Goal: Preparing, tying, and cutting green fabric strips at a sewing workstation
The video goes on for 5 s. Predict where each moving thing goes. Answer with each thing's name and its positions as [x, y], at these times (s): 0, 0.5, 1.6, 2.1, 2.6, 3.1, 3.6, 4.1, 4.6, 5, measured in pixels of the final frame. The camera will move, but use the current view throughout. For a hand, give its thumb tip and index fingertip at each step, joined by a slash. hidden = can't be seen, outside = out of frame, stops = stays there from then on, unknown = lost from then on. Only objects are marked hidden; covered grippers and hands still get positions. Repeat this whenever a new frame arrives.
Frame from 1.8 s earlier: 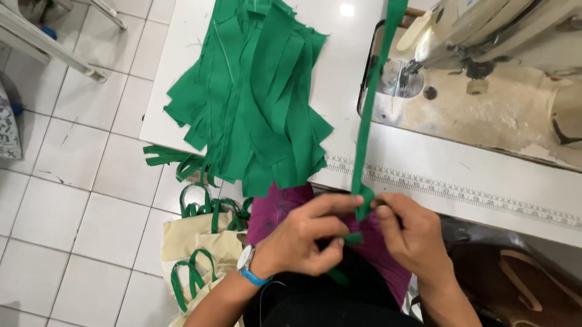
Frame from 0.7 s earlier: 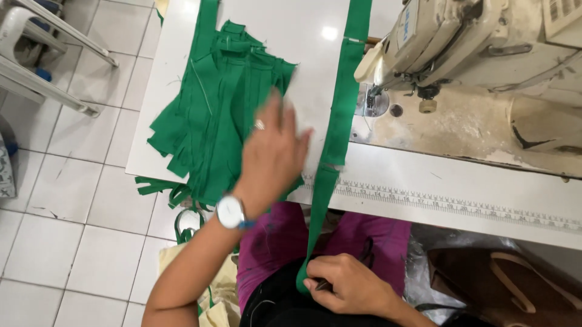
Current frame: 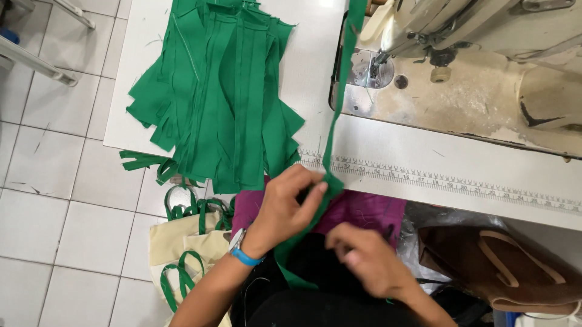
black thread snips: [335, 243] [350, 212] [338, 232] [348, 205] [342, 211] [367, 225] [357, 224] [346, 223] [366, 211] [370, 226]
green fabric strip: [289, 247] [337, 225] [241, 104] hidden hidden hidden hidden hidden hidden hidden
green fabric strip: [336, 114] [347, 133] [326, 203] [325, 220] [329, 233] [280, 190] [236, 125] [236, 125] [236, 125] hidden
green fabric strip: [355, 18] [359, 35] [359, 54] [330, 133] [333, 141] [348, 187] [291, 262] [340, 235] [348, 262] [258, 156]
green fabric strip: hidden hidden outside [347, 31] [352, 44] [363, 53] [337, 113] [344, 138] [347, 169] [349, 192]
left hand: [322, 185]/[324, 183] [329, 219]/[331, 220] [358, 142]/[327, 107] [313, 228]/[321, 219] [321, 234]/[322, 233] [274, 142]/[279, 147] [327, 188]/[317, 186] [340, 248]/[321, 241] [344, 280]/[324, 270] [269, 77]/[243, 102]
right hand: [353, 254]/[330, 251] [349, 215]/[356, 208] [325, 228]/[324, 225] [353, 209]/[346, 204] [343, 214]/[340, 203] [347, 215]/[358, 227] [372, 251]/[339, 246] [348, 226]/[352, 222] [347, 209]/[364, 220] [348, 219]/[361, 231]

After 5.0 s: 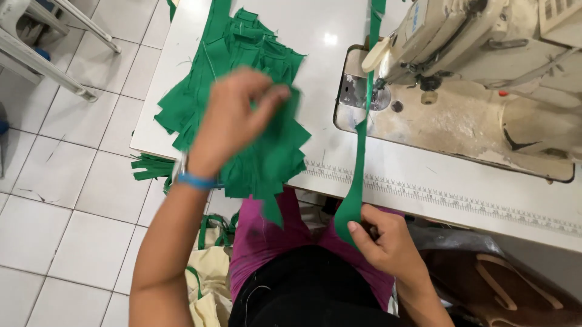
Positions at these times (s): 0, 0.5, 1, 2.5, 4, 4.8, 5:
black thread snips: [371, 231] [361, 224] [350, 217] hidden [357, 234] [344, 216] [339, 214]
green fabric strip: [273, 159] [256, 140] [256, 140] hidden hidden hidden hidden
green fabric strip: [352, 200] [315, 246] [338, 225] [247, 123] hidden hidden hidden
green fabric strip: [372, 64] [343, 116] [347, 149] [317, 203] [261, 179] hidden hidden
green fabric strip: hidden [367, 30] [361, 60] [327, 132] [343, 201] [325, 223] [328, 221]
green fabric strip: hidden hidden hidden [339, 52] [354, 70] [343, 144] [340, 145]
left hand: [287, 91]/[264, 112] [327, 180]/[325, 179] [333, 224]/[327, 225] [308, 190]/[305, 196] [285, 98]/[279, 65] [328, 222]/[326, 220] [328, 219]/[324, 220]
right hand: [351, 223]/[363, 236] [371, 245]/[343, 248] [348, 220]/[354, 214] [374, 230]/[361, 237] [341, 226]/[356, 236] [341, 220]/[348, 214] [339, 218]/[343, 214]

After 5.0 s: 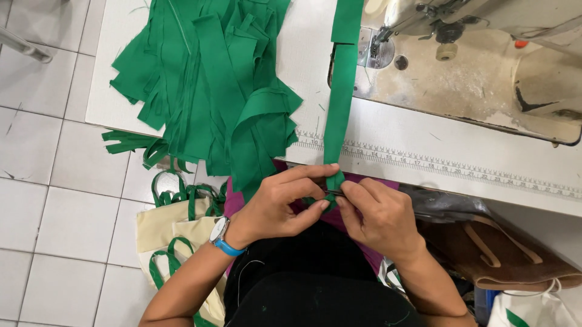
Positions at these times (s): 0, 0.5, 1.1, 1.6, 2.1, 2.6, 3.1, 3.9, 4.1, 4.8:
black thread snips: [337, 193] [370, 188] [377, 201] [326, 232] [355, 198] [341, 194] [357, 190] [337, 247] [342, 232] [360, 181]
green fabric strip: [326, 200] [309, 205] [242, 102] [228, 101] hidden hidden hidden hidden hidden hidden
green fabric strip: [339, 114] [360, 152] [359, 167] [314, 189] [330, 213] [334, 211] [337, 220] [236, 95] hidden hidden
green fabric strip: [347, 18] [358, 31] [368, 27] [348, 43] [343, 116] [340, 115] [345, 123] [314, 208] [310, 224] [337, 209]
green fabric strip: hidden hidden hidden hidden [348, 16] [349, 20] [348, 19] [342, 50] [335, 104] [348, 130]
green fabric strip: hidden hidden hidden hidden hidden hidden hidden hidden [349, 1] [345, 17]
left hand: [327, 202]/[322, 202] [311, 183]/[310, 181] [241, 23]/[238, 11] [348, 145]/[312, 125] [325, 217]/[322, 214] [331, 205]/[328, 205] [332, 219]/[328, 220] [322, 141]/[308, 144] [324, 190]/[312, 184] [335, 227]/[327, 224]
right hand: [338, 197]/[342, 191] [351, 180]/[353, 192] [353, 193]/[365, 208] [310, 225]/[325, 227] [348, 203]/[352, 194] [341, 199]/[338, 187] [362, 193]/[352, 189] [314, 239]/[334, 245] [364, 214]/[352, 215] [364, 184]/[351, 186]

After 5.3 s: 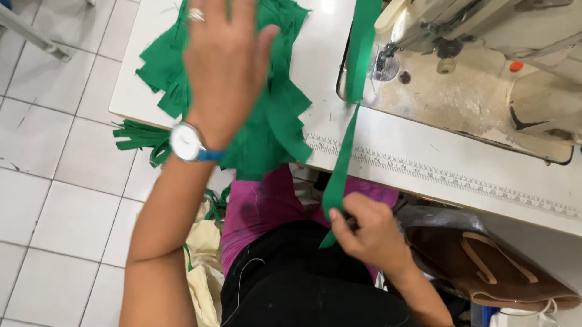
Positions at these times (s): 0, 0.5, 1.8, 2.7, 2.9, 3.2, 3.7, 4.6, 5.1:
black thread snips: [351, 221] [368, 197] [334, 235] [351, 200] [350, 196] [347, 198] [359, 196] [355, 242] [352, 205]
green fabric strip: [337, 182] [338, 192] [255, 98] hidden hidden hidden hidden hidden hidden
green fabric strip: [361, 50] [349, 107] [318, 197] [328, 217] [335, 210] [333, 209] [339, 250] [256, 87] hidden
green fabric strip: hidden [364, 23] [354, 56] [353, 127] [348, 126] [348, 128] [351, 162] [311, 225] [328, 204]
green fabric strip: hidden hidden hidden [357, 30] [357, 30] [356, 33] [359, 55] [347, 83] [345, 119]
left hand: [273, 27]/outside [334, 195]/[328, 194] [350, 152]/[319, 134] [337, 218]/[329, 218] [336, 214]/[329, 215] [334, 214]/[328, 215] [333, 262]/[325, 260] [336, 159]/[321, 159] [336, 210]/[329, 205]
right hand: [333, 213]/[349, 222] [375, 196]/[362, 195] [317, 224]/[325, 228] [351, 201]/[356, 194] [350, 200]/[352, 194] [347, 201]/[350, 194] [342, 197]/[342, 199] [329, 254]/[331, 233] [347, 207]/[352, 196]

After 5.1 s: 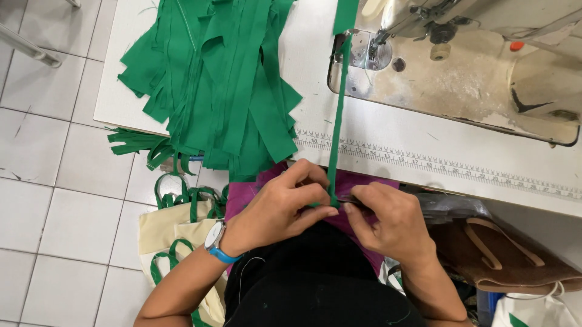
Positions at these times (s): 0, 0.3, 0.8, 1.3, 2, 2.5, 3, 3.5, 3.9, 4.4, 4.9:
black thread snips: [350, 202] [351, 207] [350, 196] [382, 197] [361, 190] [344, 185] [365, 180] [331, 225] [351, 181] [352, 174] [358, 191]
green fabric strip: [326, 203] [338, 211] [335, 201] [304, 192] [238, 88] hidden hidden hidden hidden hidden hidden
green fabric strip: [339, 114] [357, 120] [342, 121] [366, 171] [310, 178] [335, 199] [348, 215] [194, 76] [194, 76] [194, 76] hidden
green fabric strip: [346, 15] [359, 24] [349, 31] [364, 39] [334, 89] [338, 95] [342, 139] [316, 183] [327, 179] [337, 208] [249, 157]
green fabric strip: hidden hidden hidden hidden hidden outside [365, 11] [356, 24] [340, 85] [345, 112] [345, 164]
left hand: [334, 209]/[326, 204] [343, 216]/[332, 213] [331, 207]/[324, 205] [311, 164]/[310, 162] [320, 178]/[312, 176] [337, 206]/[328, 205] [344, 225]/[331, 222] [356, 140]/[317, 132] [319, 186]/[328, 178] [323, 210]/[328, 206] [258, 54]/[258, 41]
right hand: [346, 204]/[350, 193] [351, 208]/[353, 203] [348, 200]/[347, 192] [362, 188]/[364, 199] [372, 201]/[351, 200] [345, 191]/[349, 180] [346, 177]/[349, 187] [319, 219]/[326, 221] [357, 184]/[348, 181] [347, 176]/[347, 174] [339, 185]/[359, 199]

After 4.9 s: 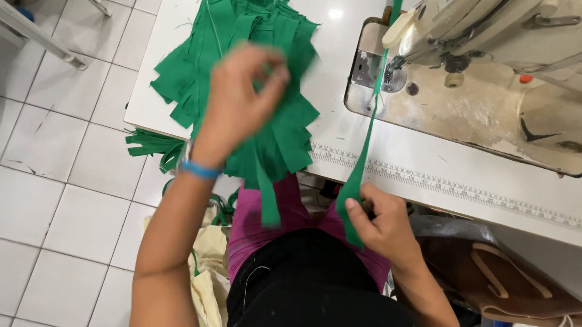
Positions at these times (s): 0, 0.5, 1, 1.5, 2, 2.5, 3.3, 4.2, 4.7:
black thread snips: [367, 208] [360, 208] [353, 208] [372, 211] [342, 257] [362, 214] [378, 209] [335, 241] [371, 215]
green fabric strip: [266, 168] [258, 91] hidden hidden hidden hidden hidden hidden hidden
green fabric strip: [355, 182] [316, 234] [343, 218] [345, 223] [259, 106] hidden hidden hidden hidden
green fabric strip: [386, 55] [359, 105] [363, 130] [358, 173] [324, 227] [345, 221] [313, 215] [256, 76] hidden
green fabric strip: hidden hidden hidden [375, 61] [357, 87] [362, 136] [359, 195] [325, 200] [325, 214]
green fabric strip: hidden hidden hidden hidden hidden hidden [378, 61] [368, 65] [342, 126]
left hand: [282, 74]/[284, 63] [343, 183]/[337, 181] [339, 223]/[335, 222] [336, 220]/[328, 225] [340, 171]/[325, 175] [345, 227]/[339, 224] [330, 194]/[327, 197] [315, 106]/[303, 83] [330, 211]/[324, 208]
right hand: [349, 201]/[368, 216] [364, 230]/[341, 221] [356, 210]/[360, 204] [353, 204]/[354, 210] [323, 251]/[348, 255] [356, 217]/[363, 208] [359, 202]/[375, 217] [315, 236]/[336, 242] [376, 214]/[365, 217]

